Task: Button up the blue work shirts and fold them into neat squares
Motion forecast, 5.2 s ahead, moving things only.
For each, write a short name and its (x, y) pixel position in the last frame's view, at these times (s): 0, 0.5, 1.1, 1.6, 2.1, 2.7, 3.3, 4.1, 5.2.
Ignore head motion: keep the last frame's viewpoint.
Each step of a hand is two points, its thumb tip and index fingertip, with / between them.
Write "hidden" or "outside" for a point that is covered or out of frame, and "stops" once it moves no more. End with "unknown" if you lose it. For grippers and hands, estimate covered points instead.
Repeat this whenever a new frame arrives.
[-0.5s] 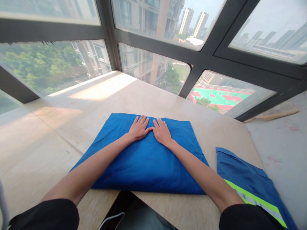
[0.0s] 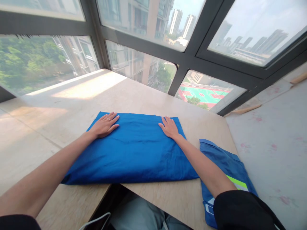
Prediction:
bright blue work shirt: (137, 147) (137, 147) (137, 147) (137, 147) (140, 153) (147, 158) (148, 157) (154, 154) (156, 144)
left hand: (117, 125)/(118, 116) (132, 125)/(127, 116) (124, 163)/(123, 149) (81, 166)/(86, 151) (63, 171)/(59, 172) (65, 168)/(59, 167) (79, 156)/(73, 153) (144, 169)/(154, 150) (179, 169)/(186, 155)
right hand: (158, 124)/(161, 118) (135, 145)/(139, 132) (140, 165)/(142, 149) (166, 167)/(166, 151) (167, 166)/(167, 151) (167, 166)/(167, 151) (167, 164)/(167, 151) (127, 120)/(135, 115) (161, 113)/(164, 111)

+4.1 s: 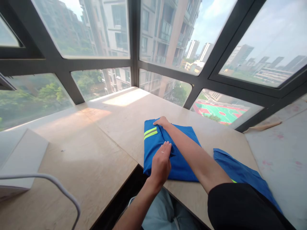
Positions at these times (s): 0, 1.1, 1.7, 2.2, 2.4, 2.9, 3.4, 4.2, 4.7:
bright blue work shirt: (170, 150) (173, 143) (173, 149) (171, 150) (171, 150) (176, 150) (173, 150) stops
left hand: (164, 156)/(172, 142) (192, 160)/(198, 151) (194, 173)/(197, 166) (187, 177)/(193, 170) (191, 180)/(192, 170) (164, 173)/(166, 157) (146, 172)/(153, 159) (145, 170)/(158, 162) (166, 158)/(170, 148)
right hand: (151, 122)/(157, 120) (178, 119)/(181, 117) (180, 131)/(182, 130) (179, 132)/(180, 133) (179, 132)/(179, 132) (170, 141)/(173, 133) (170, 144)/(173, 136) (171, 144)/(173, 136) (167, 153)/(169, 141)

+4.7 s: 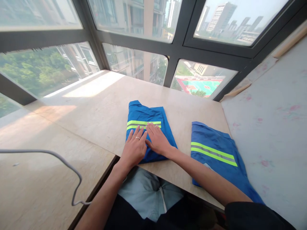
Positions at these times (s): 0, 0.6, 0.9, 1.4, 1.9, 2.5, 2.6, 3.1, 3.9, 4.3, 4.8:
left hand: (142, 145)/(146, 133) (140, 129)/(138, 122) (141, 115)/(136, 107) (142, 116)/(138, 109) (136, 119)/(133, 111) (123, 147)/(124, 145) (124, 147)/(126, 149) (131, 148)/(126, 155) (131, 150)/(127, 156) (129, 151)/(128, 154) (128, 150)/(128, 154)
right hand: (145, 139)/(146, 126) (159, 153)/(159, 138) (145, 124)/(148, 114) (143, 117)/(146, 109) (143, 116)/(146, 109) (149, 114)/(152, 109) stops

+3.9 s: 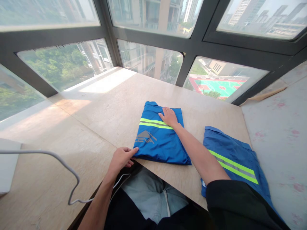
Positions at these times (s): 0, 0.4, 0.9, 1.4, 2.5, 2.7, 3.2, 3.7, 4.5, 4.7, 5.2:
bright blue work shirt: (161, 135) (161, 135) (161, 135) (161, 134) (160, 132) (161, 133) (158, 136) (145, 136) (166, 128) (202, 135) (242, 169)
left hand: (138, 148)/(134, 154) (136, 149)/(135, 153) (136, 149)/(135, 152) (138, 148)/(135, 153) (148, 144)/(147, 142) (147, 140)/(149, 139) (136, 139)/(136, 137) (125, 146)/(126, 145) (151, 139)/(146, 134) (180, 144)/(173, 137) (216, 170)/(207, 162)
right hand: (159, 113)/(162, 108) (159, 113)/(162, 108) (159, 113)/(162, 109) (160, 114)/(162, 109) (150, 141)/(144, 140) (149, 166)/(143, 166) (198, 154)/(181, 147) (166, 119)/(161, 122) (183, 110)/(184, 109) (219, 116)/(221, 113) (253, 146)/(250, 144)

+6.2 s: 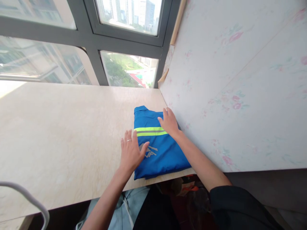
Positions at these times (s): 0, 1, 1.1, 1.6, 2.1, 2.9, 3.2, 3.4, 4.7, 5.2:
left hand: (148, 142)/(136, 131) (167, 180)/(166, 156) (168, 181)/(166, 155) (162, 169)/(159, 151) (151, 170)/(152, 152) (108, 154)/(114, 151) (110, 157)/(114, 159) (110, 157)/(115, 158) (105, 161)/(100, 164) (108, 163)/(103, 166)
right hand: (159, 117)/(162, 108) (154, 121)/(158, 114) (152, 125)/(156, 115) (165, 149)/(165, 138) (176, 145)/(172, 140) (119, 150)/(116, 157) (112, 154)/(113, 162) (111, 155)/(112, 163) (109, 158)/(110, 167) (106, 161)/(108, 169)

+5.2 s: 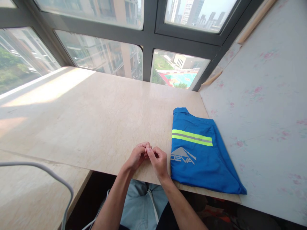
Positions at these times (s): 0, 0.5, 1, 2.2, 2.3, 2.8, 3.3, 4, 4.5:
bright blue work shirt: (201, 151) (201, 151) (201, 151) (201, 151) (201, 151) (201, 151) (201, 151) (195, 150) (175, 142)
left hand: (149, 151)/(145, 153) (149, 152)/(144, 153) (149, 151)/(145, 153) (150, 151)/(144, 154) (150, 151)/(144, 154) (151, 150)/(148, 153) (153, 148)/(147, 157) (178, 148)/(176, 148) (164, 145)/(159, 141)
right hand: (148, 149)/(147, 157) (149, 149)/(148, 158) (149, 150)/(147, 157) (148, 150)/(149, 158) (149, 149)/(149, 158) (153, 149)/(152, 159) (195, 160)/(188, 169) (210, 150)/(217, 144) (188, 145)/(196, 138)

